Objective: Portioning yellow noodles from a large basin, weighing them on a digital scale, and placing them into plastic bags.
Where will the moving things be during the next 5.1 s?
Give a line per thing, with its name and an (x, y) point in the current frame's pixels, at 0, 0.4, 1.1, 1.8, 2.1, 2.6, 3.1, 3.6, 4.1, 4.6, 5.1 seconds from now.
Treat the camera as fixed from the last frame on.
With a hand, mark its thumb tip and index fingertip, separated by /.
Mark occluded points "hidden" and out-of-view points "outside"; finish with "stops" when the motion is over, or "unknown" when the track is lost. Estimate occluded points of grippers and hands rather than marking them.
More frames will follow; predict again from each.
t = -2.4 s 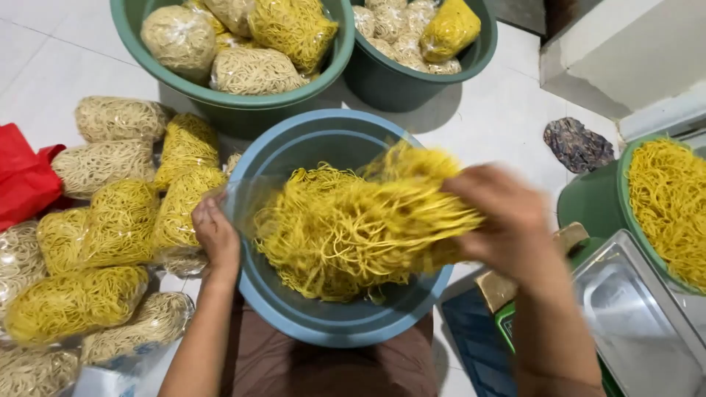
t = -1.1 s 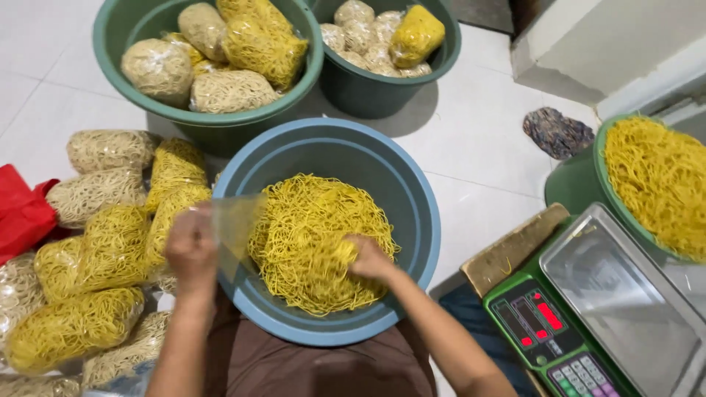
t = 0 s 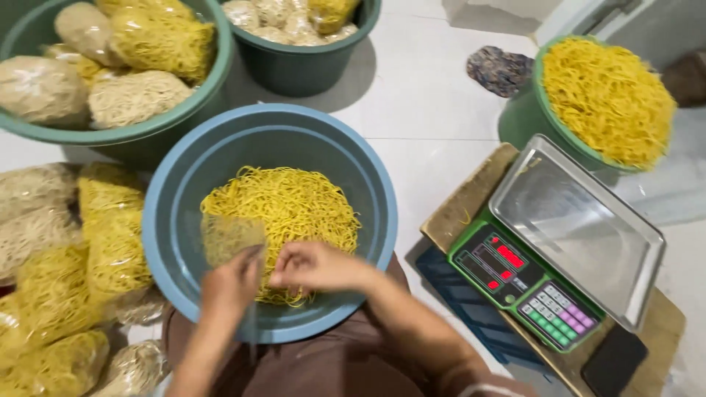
clear plastic bag: (236, 251) (246, 254) (240, 280) (209, 252) (224, 256) (190, 282) (140, 308) (119, 287) (131, 285) (133, 280) (150, 187)
bunch of loose yellow noodles: (285, 229) (285, 229) (285, 229) (285, 229) (285, 229) (276, 241) (277, 233) (268, 210) (260, 234) (258, 244) (364, 209)
left hand: (254, 265)/(255, 251) (274, 258)/(271, 246) (278, 276)/(277, 255) (289, 291)/(292, 276) (282, 294)/(288, 274) (158, 301)/(159, 283) (86, 335)/(82, 314) (63, 329)/(54, 308) (72, 323)/(60, 305) (84, 311)/(77, 292) (139, 189)/(153, 169)
right hand: (277, 272)/(280, 262) (276, 275)/(279, 253) (259, 278)/(245, 262) (230, 273)/(242, 219) (270, 252)/(259, 240) (274, 275)/(264, 206) (288, 227)/(281, 198) (288, 202)/(241, 136) (261, 193)/(288, 155) (256, 259)/(241, 235) (255, 245)/(239, 218)

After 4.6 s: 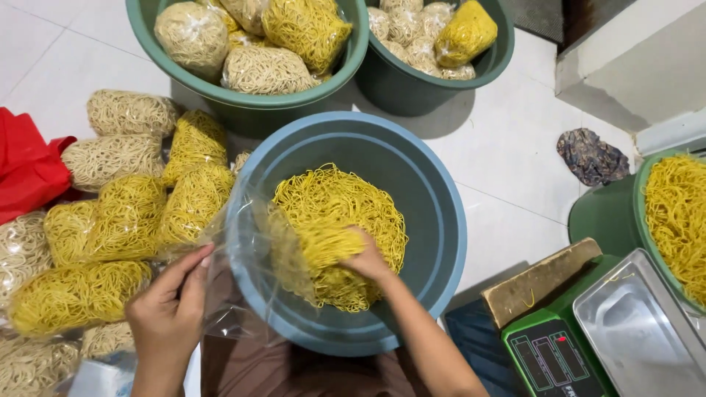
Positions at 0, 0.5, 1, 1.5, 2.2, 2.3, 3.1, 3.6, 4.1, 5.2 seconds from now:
clear plastic bag: (252, 256) (302, 177) (407, 163) (398, 179) (368, 206) (364, 197) (311, 245) (324, 239) (303, 203) (331, 230)
bunch of loose yellow noodles: (334, 249) (452, 259) (386, 263) (388, 222) (369, 222) (365, 211) (343, 266) (365, 258) (369, 240) (337, 258)
left hand: (205, 269)/(206, 249) (290, 175)/(312, 163) (421, 198)/(428, 188) (408, 255)/(416, 243) (367, 261)/(374, 256) (350, 239)/(354, 225) (343, 277)/(342, 261) (372, 244)/(373, 251) (361, 202)/(365, 200) (350, 218)/(351, 217)
right hand: (325, 260)/(318, 232) (330, 248)/(325, 216) (381, 259)/(381, 228) (394, 264)/(399, 231) (355, 221)/(368, 183) (354, 222)/(367, 184) (366, 295)/(377, 240) (382, 262)/(388, 225) (399, 224)/(393, 206) (322, 241)/(319, 233)

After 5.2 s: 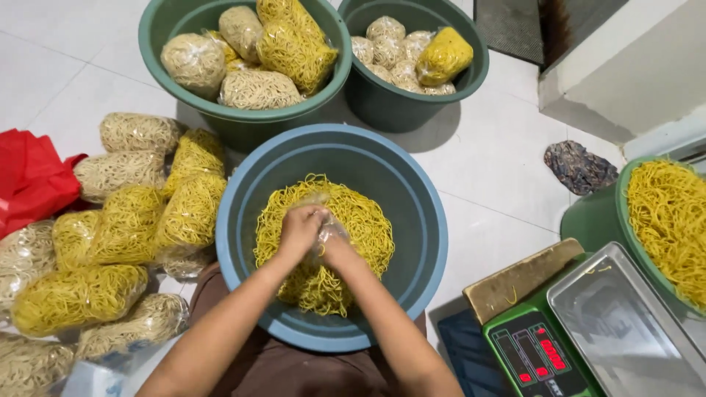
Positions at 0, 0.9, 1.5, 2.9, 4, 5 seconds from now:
clear plastic bag: (313, 224) (336, 135) (313, 217) (303, 223) (291, 232) (305, 249)
bunch of loose yellow noodles: (318, 248) (357, 195) (334, 250) (329, 249) (299, 238) (312, 251)
left hand: (326, 208)/(328, 208) (356, 168)/(372, 162) (327, 203)/(329, 200) (335, 213)/(338, 214) (337, 251)/(344, 242) (344, 275)/(351, 254)
right hand: (307, 237)/(305, 230) (378, 256)/(376, 216) (350, 238)/(364, 207) (327, 279)/(356, 234) (330, 279)/(320, 267) (357, 267)/(354, 261)

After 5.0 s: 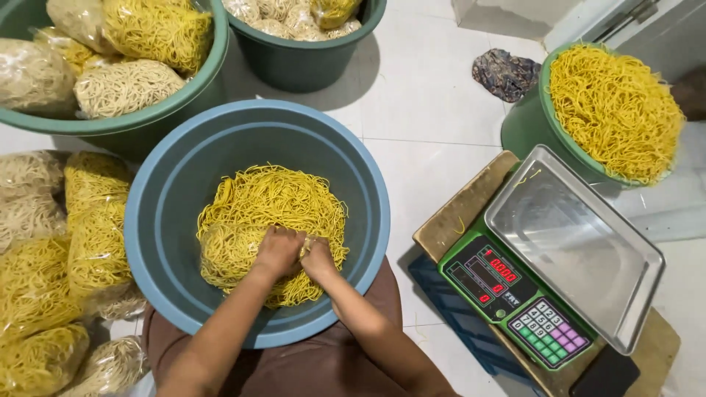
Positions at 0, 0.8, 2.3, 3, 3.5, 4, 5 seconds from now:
clear plastic bag: (243, 254) (180, 319) (181, 354) (184, 358) (167, 350) (147, 341) (101, 388)
bunch of loose yellow noodles: (252, 254) (199, 312) (234, 309) (235, 324) (240, 336) (206, 303) (180, 333)
left hand: (296, 265)/(297, 242) (254, 326)/(247, 304) (212, 344)/(206, 327) (234, 360)/(230, 352) unknown
right hand: (300, 256)/(298, 250) (277, 296)/(258, 268) (338, 215)/(326, 202) (277, 212)/(268, 207) (323, 221)/(331, 201) (244, 239)/(246, 217) (326, 217)/(320, 206)

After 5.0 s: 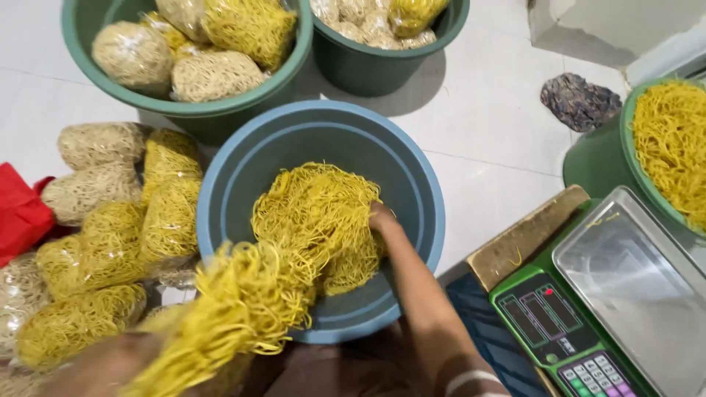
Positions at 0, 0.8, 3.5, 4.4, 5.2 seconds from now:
clear plastic bag: (165, 347) (179, 325) (156, 238) (300, 282) (276, 285)
bunch of loose yellow noodles: (232, 309) (245, 288) (171, 162) (314, 279) (297, 288)
left hand: (162, 332)/(160, 347) (192, 332)/(192, 339) (140, 199)/(105, 187) (301, 305)/(290, 271) (272, 262)/(272, 259)
right hand: (374, 219)/(369, 207) (343, 186)/(334, 166) (338, 266)/(336, 265) (338, 305)/(338, 274) (323, 317)/(325, 263)

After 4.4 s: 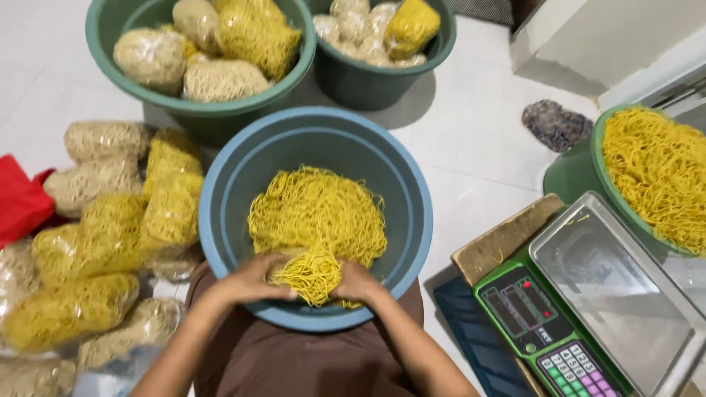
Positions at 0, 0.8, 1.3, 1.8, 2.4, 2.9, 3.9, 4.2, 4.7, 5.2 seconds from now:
clear plastic bag: (296, 276) (273, 276) (291, 261) (309, 270) (292, 280) (302, 268) (309, 262) (309, 264) (312, 263) (347, 280)
bunch of loose yellow noodles: (309, 273) (294, 278) (298, 268) (310, 273) (303, 275) (302, 268) (310, 264) (309, 266) (312, 263) (348, 277)
left hand: (297, 293)/(287, 263) (271, 253)/(271, 251) (324, 249)/(327, 253) (300, 233)/(307, 237) (273, 244)/(281, 247) (289, 243)/(296, 245) (292, 235)/(296, 236) (294, 238)/(296, 238) (298, 252)/(305, 248) (340, 244)/(351, 233)
right hand: (331, 301)/(332, 273) (318, 305)/(322, 255) (317, 288)/(317, 264) (328, 279)/(309, 256) (338, 292)/(335, 282) (298, 277)/(302, 272) (346, 264)/(348, 255) (334, 263)/(331, 261) (293, 281)/(292, 280) (389, 276)/(384, 278)

